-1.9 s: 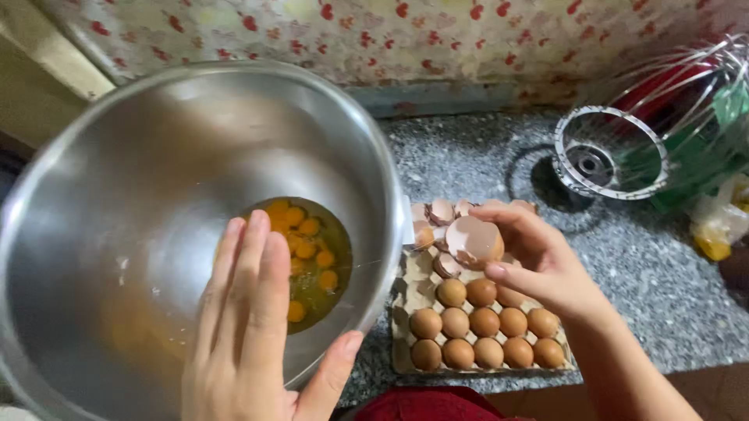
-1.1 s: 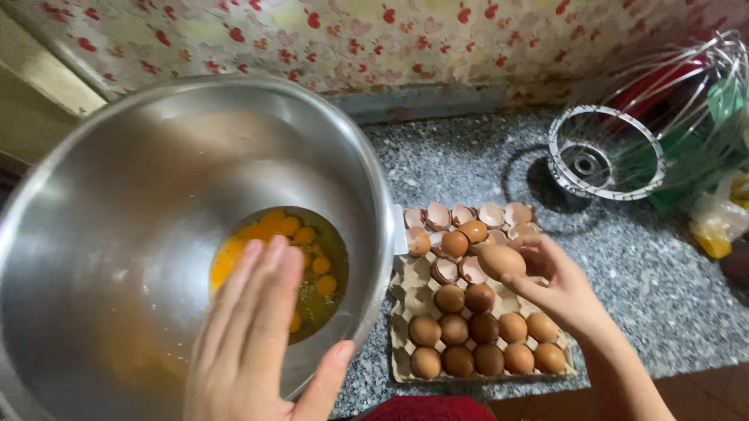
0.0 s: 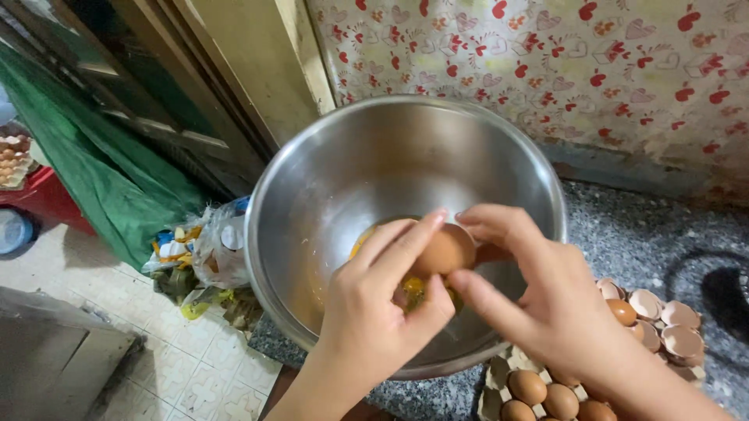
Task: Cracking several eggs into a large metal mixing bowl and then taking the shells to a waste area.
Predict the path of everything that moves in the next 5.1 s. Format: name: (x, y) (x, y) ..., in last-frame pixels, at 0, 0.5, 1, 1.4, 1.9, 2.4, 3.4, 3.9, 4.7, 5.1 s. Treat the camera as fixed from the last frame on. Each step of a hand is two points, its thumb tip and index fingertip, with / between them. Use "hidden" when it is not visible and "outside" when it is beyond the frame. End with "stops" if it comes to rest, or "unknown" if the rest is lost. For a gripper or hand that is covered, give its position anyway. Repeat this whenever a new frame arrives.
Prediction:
brown egg: (442, 250) (411, 248) (411, 256) (405, 240) (404, 248) (417, 244) (478, 219) (495, 274) (607, 342) (607, 342)
brown egg: (599, 379) (599, 379) (599, 379) (599, 379) (599, 379) (599, 379) (599, 379) (599, 379) (576, 375) (597, 351)
left hand: (436, 280)/(439, 213) (404, 268)/(407, 205) (405, 274)/(407, 213) (370, 275)/(378, 215) (375, 282)/(398, 241) (370, 272)/(391, 225) (412, 310)/(427, 229) (495, 304)/(473, 234) (482, 324)/(478, 249) (487, 318)/(484, 252)
right hand: (460, 281)/(472, 217) (415, 278)/(410, 222) (422, 284)/(413, 233) (463, 266)/(434, 210) (445, 303)/(402, 262) (480, 284)/(414, 212) (488, 253)/(467, 166) (523, 319)/(500, 203) (566, 379)/(586, 359) (612, 363)/(602, 337)

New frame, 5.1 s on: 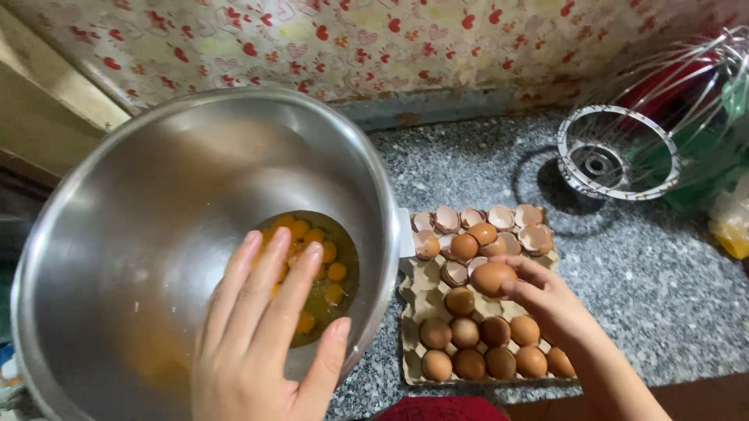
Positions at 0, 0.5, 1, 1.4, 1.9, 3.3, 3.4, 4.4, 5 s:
brown egg: (493, 278) (428, 204) (334, 273) (276, 261) (276, 258) (264, 259) (309, 245) (360, 261) (491, 280)
left hand: (339, 321)/(311, 253) (339, 319)/(319, 255) (307, 335)/(288, 252) (258, 299)/(231, 227) (253, 301)/(229, 224) (210, 317)/(191, 266) (274, 337)/(264, 264) (319, 337)/(271, 254) (374, 336)/(355, 271)
right hand: (506, 285)/(495, 263) (426, 238)/(445, 184) (333, 269)/(329, 249) (291, 304)/(248, 241) (282, 297)/(240, 245) (326, 293)/(228, 240) (325, 280)/(233, 193) (354, 338)/(311, 199) (498, 293)/(507, 265)

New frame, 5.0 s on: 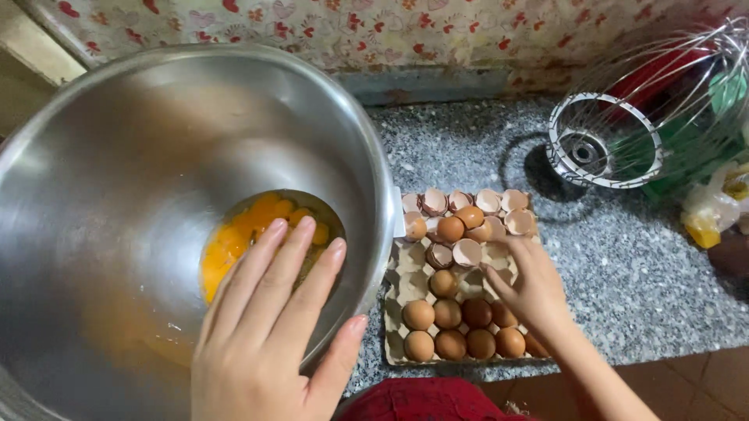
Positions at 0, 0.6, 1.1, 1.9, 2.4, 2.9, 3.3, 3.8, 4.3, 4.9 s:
brown egg: (444, 283) (455, 270) (412, 190) (123, 345) (133, 319) (133, 340) (151, 310) (249, 271) (280, 214) (417, 281)
left hand: (358, 318)/(337, 247) (368, 311)/(353, 242) (361, 319)/(344, 250) (224, 312)/(168, 230) (177, 320)/(157, 228) (145, 366)/(118, 305) (132, 340)/(114, 286) (290, 354)/(267, 255) (233, 302)/(209, 231) (368, 342)/(314, 234)
right hand: (481, 271)/(490, 244) (459, 280)/(462, 247) (422, 214)/(436, 157) (272, 310)/(207, 245) (273, 288)/(216, 227) (288, 318)/(206, 298) (297, 301)/(188, 254) (318, 270)/(202, 154) (331, 226)/(255, 117) (441, 319)/(408, 217)

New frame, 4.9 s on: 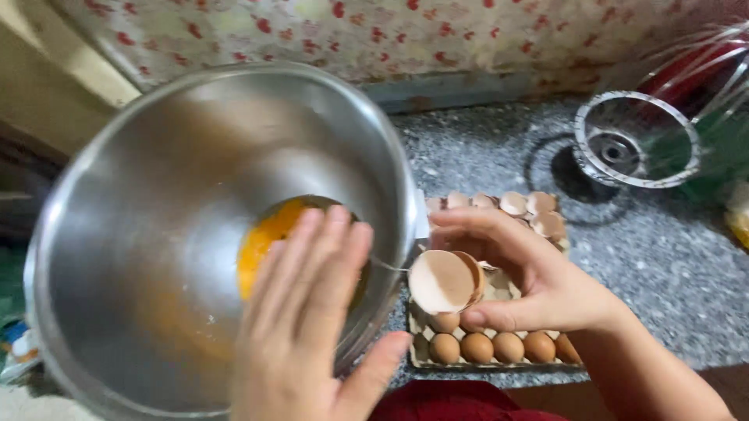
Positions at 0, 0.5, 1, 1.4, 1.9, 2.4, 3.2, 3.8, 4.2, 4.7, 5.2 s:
brown egg: (446, 281) (497, 293) stops
brown egg: (444, 320) (452, 321) (465, 301) (511, 231) (383, 258) (319, 250) (299, 232) (279, 241) (308, 230) (332, 233) (345, 196)
left hand: (399, 332)/(353, 229) (393, 303)/(370, 226) (403, 305)/(384, 229) (402, 311)/(388, 241) (375, 315)/(366, 233) (311, 283)/(282, 210) (260, 296)/(250, 230) (256, 300)/(256, 252) (266, 297)/(261, 238) (339, 319)/(331, 243) (280, 306)/(276, 257)
right hand: (469, 318)/(438, 219) (466, 333)/(470, 317) (480, 311)/(468, 290) (509, 275)/(552, 205) (390, 257)/(376, 220) (334, 297)/(296, 231) (343, 249)/(297, 199) (328, 286)/(261, 251) (367, 242)/(285, 171) (361, 264)/(278, 167) (364, 231)/(301, 159)

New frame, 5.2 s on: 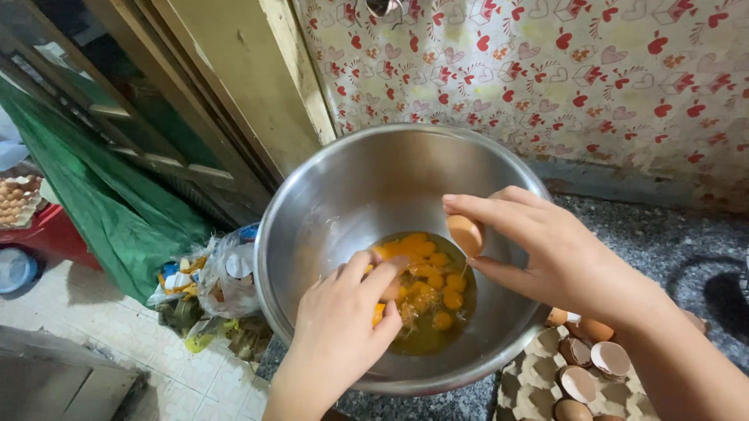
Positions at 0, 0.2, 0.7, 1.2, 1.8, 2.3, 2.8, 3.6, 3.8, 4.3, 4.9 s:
brown egg: (461, 237) (424, 260) (406, 271) (401, 260) (375, 250) (448, 268) (611, 328) (603, 358) stops
brown egg: (572, 412) (572, 412) (572, 412) (572, 412) (572, 412) (572, 412) (572, 412) (564, 411) (589, 388) (564, 254) (435, 291)
left hand: (389, 310)/(396, 271) (386, 298)/(395, 250) (387, 293)/(407, 264) (385, 293)/(409, 263) (369, 285)/(385, 251) (442, 298)/(418, 241) (470, 329)/(440, 251) (470, 338)/(457, 264) (471, 342)/(464, 270) (468, 345)/(466, 278) (429, 321)/(433, 250)
right hand: (478, 265)/(450, 198) (472, 278)/(440, 225) (432, 317)/(407, 281) (439, 306)/(405, 266) (449, 302)/(397, 258) (471, 311)/(458, 212) (605, 360)/(622, 299) (565, 413)/(577, 386) (603, 397)/(594, 364) (557, 285)/(588, 238) (441, 277)/(445, 251)

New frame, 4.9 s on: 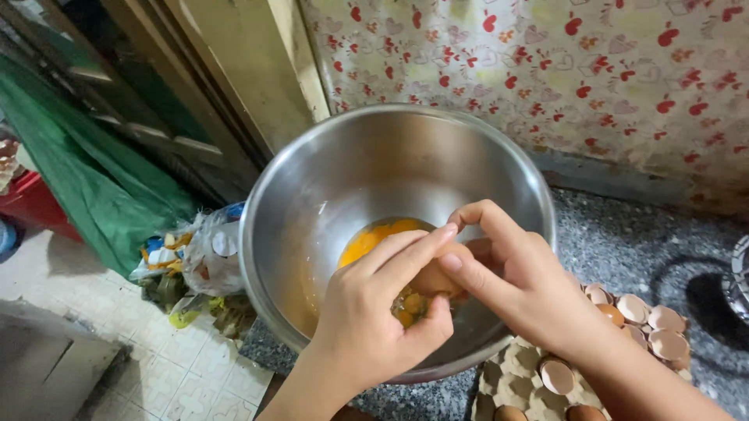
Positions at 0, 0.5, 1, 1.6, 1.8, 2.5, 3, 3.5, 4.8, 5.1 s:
brown egg: (442, 271) (415, 257) (412, 255) (380, 251) (376, 259) (398, 251) (445, 240) (465, 218) (549, 314) (549, 314)
left hand: (437, 300)/(448, 228) (415, 277)/(414, 214) (392, 279)/(406, 220) (375, 277)/(383, 223) (369, 278)/(383, 230) (361, 272)/(383, 224) (418, 318)/(436, 256) (416, 296)/(433, 227) (509, 332)/(509, 276) (514, 326)/(516, 272)
right hand: (448, 258)/(452, 233) (425, 286)/(425, 234) (439, 282)/(428, 232) (433, 283)/(389, 242) (437, 302)/(381, 252) (448, 290)/(400, 249) (468, 270)/(435, 179) (472, 249)/(456, 168) (542, 384)/(558, 335) outside/(502, 399)

